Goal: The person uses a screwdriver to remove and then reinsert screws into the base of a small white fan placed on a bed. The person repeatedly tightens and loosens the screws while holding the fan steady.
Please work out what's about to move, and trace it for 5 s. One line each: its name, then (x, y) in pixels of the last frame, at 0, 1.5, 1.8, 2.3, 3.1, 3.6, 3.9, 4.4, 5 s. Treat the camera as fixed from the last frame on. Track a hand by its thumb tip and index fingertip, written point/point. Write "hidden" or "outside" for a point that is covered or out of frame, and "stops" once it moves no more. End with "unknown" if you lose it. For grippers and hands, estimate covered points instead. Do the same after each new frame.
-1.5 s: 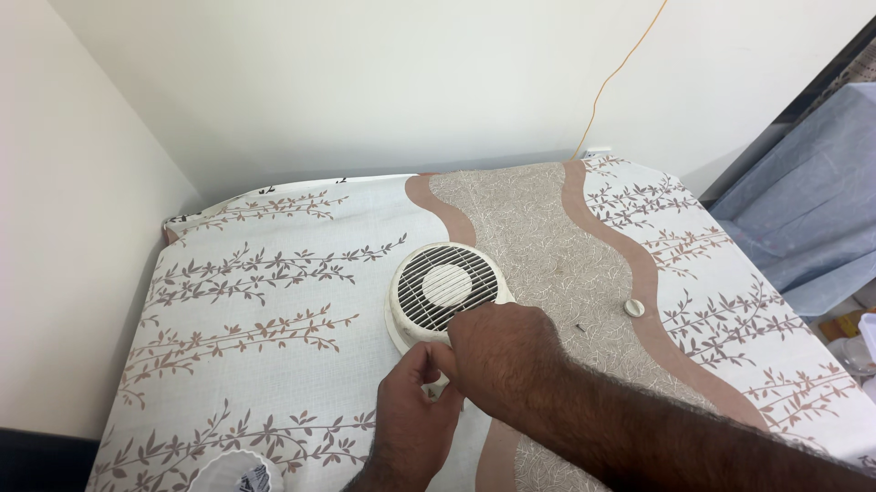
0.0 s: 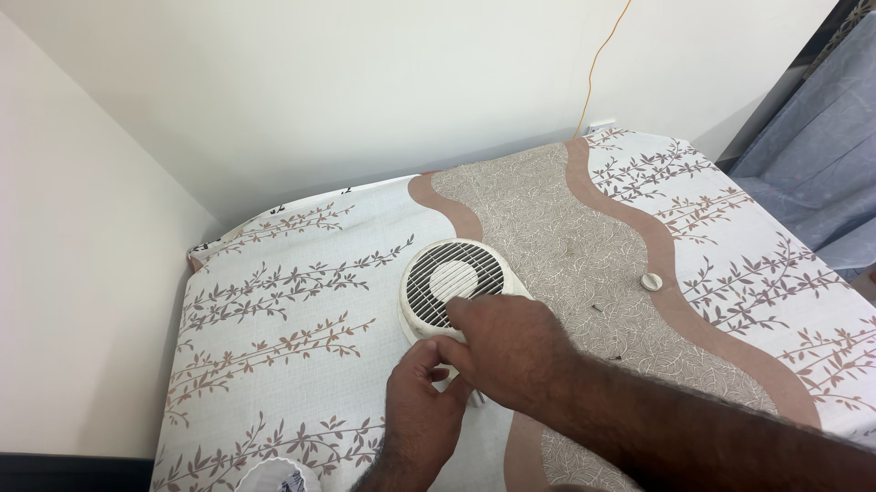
small white fan: (456, 301) (459, 300) (462, 306) (469, 307) (470, 294) (463, 289) (456, 285) stops
red-handled screwdriver: hidden (452, 344) (485, 326) (547, 287) (665, 322) (646, 359) (606, 302) (601, 303) (587, 358)
small dark screw: (597, 309) (597, 309) (597, 309) (597, 309) (597, 309) (597, 309) (587, 310) (585, 303) (535, 317)
left hand: (473, 373)/(470, 350) (482, 380)/(463, 349) (446, 388)/(424, 355) (457, 368)/(448, 401) (425, 348)/(408, 352) (428, 334)/(399, 344) (444, 348)/(403, 352) (450, 343)/(389, 341) (462, 346)/(390, 332)
right hand: (439, 351)/(472, 346) (446, 362)/(471, 348) (475, 305)/(499, 309) (604, 242)/(592, 251) (685, 270)/(666, 279) (604, 305)/(607, 302) (590, 315)/(602, 317) (586, 312)/(596, 312) (546, 324)/(549, 319)

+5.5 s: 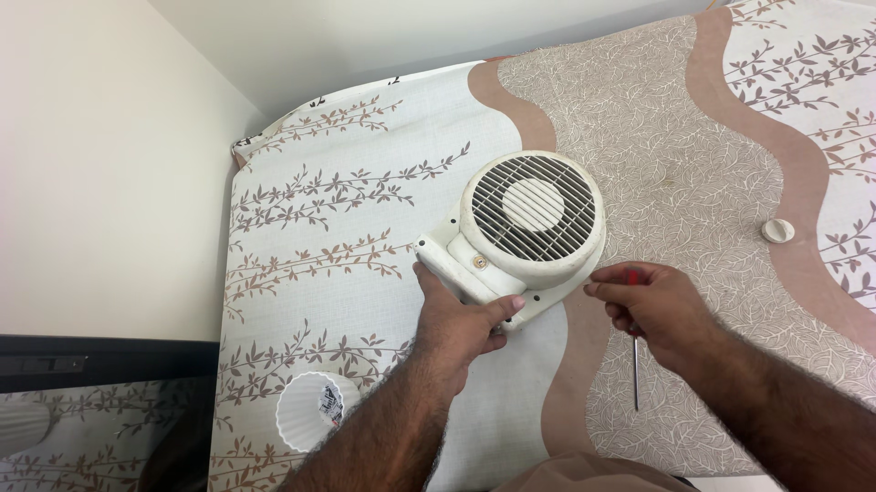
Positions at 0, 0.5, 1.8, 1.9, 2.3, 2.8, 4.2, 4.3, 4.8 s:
small white fan: (520, 234) (519, 234) (513, 231) (513, 231) (512, 233) (508, 232) (501, 242) stops
red-handled screwdriver: (635, 336) (659, 283) (634, 340) (635, 343) (627, 351) (635, 345) (595, 353) stops
small dark screw: (586, 286) (619, 229) (569, 297) (569, 297) (568, 300) (582, 283) (537, 300) stops
left hand: (518, 298)/(430, 257) (497, 294)/(428, 264) (476, 266)/(396, 230) (476, 268)/(399, 233) (478, 273)/(405, 236) (463, 290)/(416, 263) (496, 308)/(486, 336) stops
right hand: (593, 290)/(595, 285) (625, 237)/(626, 231) (579, 304)/(582, 305) (580, 306)/(580, 304) (576, 308)/(577, 309) (584, 300)/(586, 300) (547, 302)/(554, 302) stops

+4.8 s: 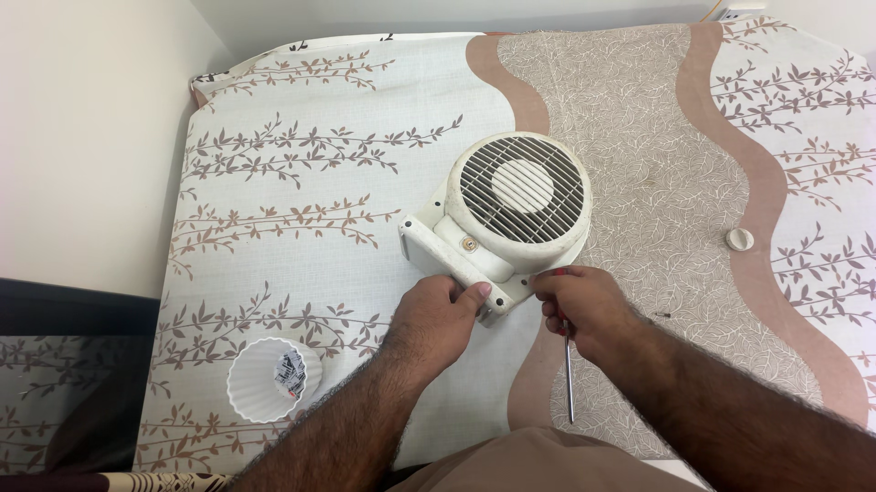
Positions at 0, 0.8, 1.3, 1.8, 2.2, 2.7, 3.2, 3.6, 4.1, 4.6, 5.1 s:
red-handled screwdriver: (567, 336) (584, 245) (556, 250) (555, 256) (552, 235) (555, 234) (553, 237) (550, 236) (551, 232) (546, 233) (550, 226)
left hand: (481, 287)/(465, 316) (481, 289)/(429, 270) (481, 289)/(431, 271) (499, 269)/(473, 271) (575, 253)/(553, 239) (553, 243)/(569, 212) (584, 240)/(559, 230) (568, 239)/(572, 216) (572, 237)/(580, 212) (576, 238)/(563, 230) (562, 240)/(566, 183)
right hand: (532, 284)/(537, 283) (593, 225)/(594, 220) (555, 238)/(559, 230) (529, 257)/(567, 260) (550, 244)/(557, 239) (555, 255)/(556, 215) (548, 258)/(555, 236) (550, 257)/(544, 233) (542, 258)/(537, 236) (532, 259)/(532, 226) (545, 247)/(540, 228)

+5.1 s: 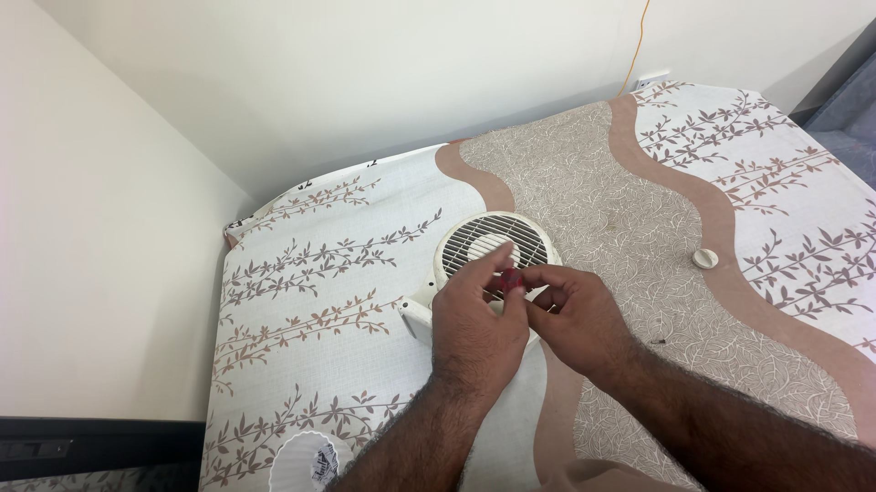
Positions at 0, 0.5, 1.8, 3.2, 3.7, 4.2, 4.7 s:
left hand: (516, 292)/(510, 249) (506, 285)/(504, 279) (515, 294)/(519, 284) (533, 293)/(524, 282) (517, 289)/(519, 289) (535, 299)/(510, 294) (530, 296)/(521, 276)
right hand: (513, 301)/(508, 287) (538, 285)/(524, 278) (522, 314)/(510, 292) (521, 304)/(518, 286) (516, 312)/(511, 284) (523, 311)/(527, 296) (524, 312)/(522, 300)

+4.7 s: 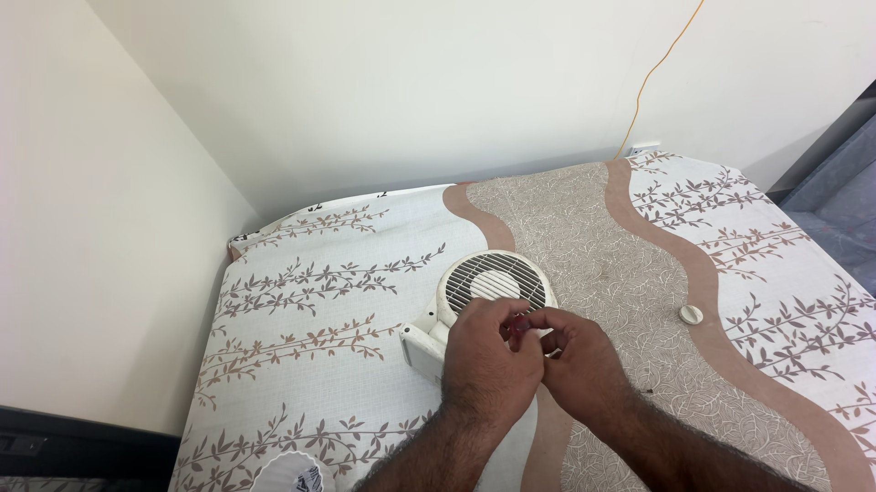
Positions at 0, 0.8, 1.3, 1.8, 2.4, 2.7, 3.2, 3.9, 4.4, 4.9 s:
left hand: (532, 331)/(523, 312) (538, 340)/(510, 326) (523, 328)/(524, 322) (521, 327)/(518, 324) (534, 338)/(499, 326) (524, 330)/(510, 328) (530, 329)/(510, 307) (520, 332)/(520, 328) (522, 333)/(523, 329) (531, 331)/(513, 335)

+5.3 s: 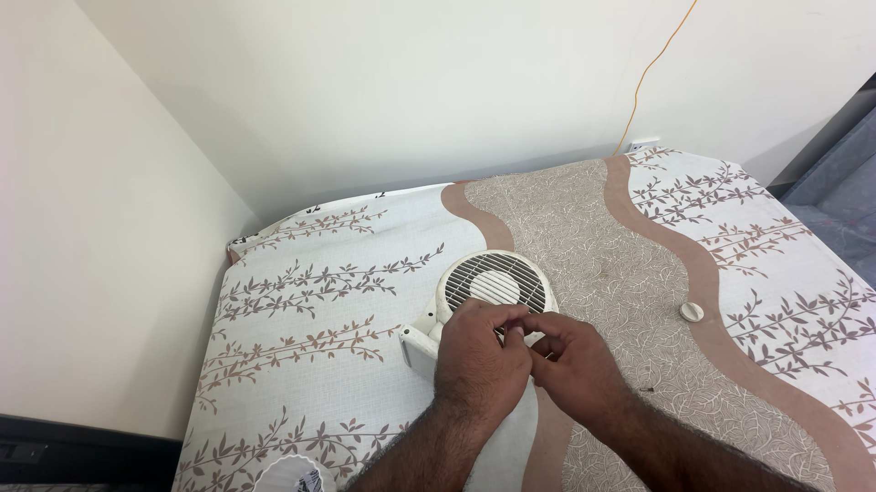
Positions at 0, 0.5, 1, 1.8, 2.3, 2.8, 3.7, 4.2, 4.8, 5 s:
left hand: (517, 326)/(524, 319) (536, 338)/(510, 326) (521, 333)/(522, 326) (520, 338)/(531, 328) (529, 334)/(515, 327) (517, 330)/(527, 332) (524, 338)/(528, 327) (530, 335)/(511, 310) (535, 340)/(524, 340) (531, 335)/(531, 334)
right hand: (514, 348)/(512, 328) (518, 351)/(525, 346) (517, 348)/(520, 338) (519, 353)/(522, 338) (519, 352)/(525, 350) (518, 351)/(518, 337) (518, 356)/(520, 337) (520, 351)/(521, 346) (515, 350)/(516, 335) (517, 356)/(510, 333)

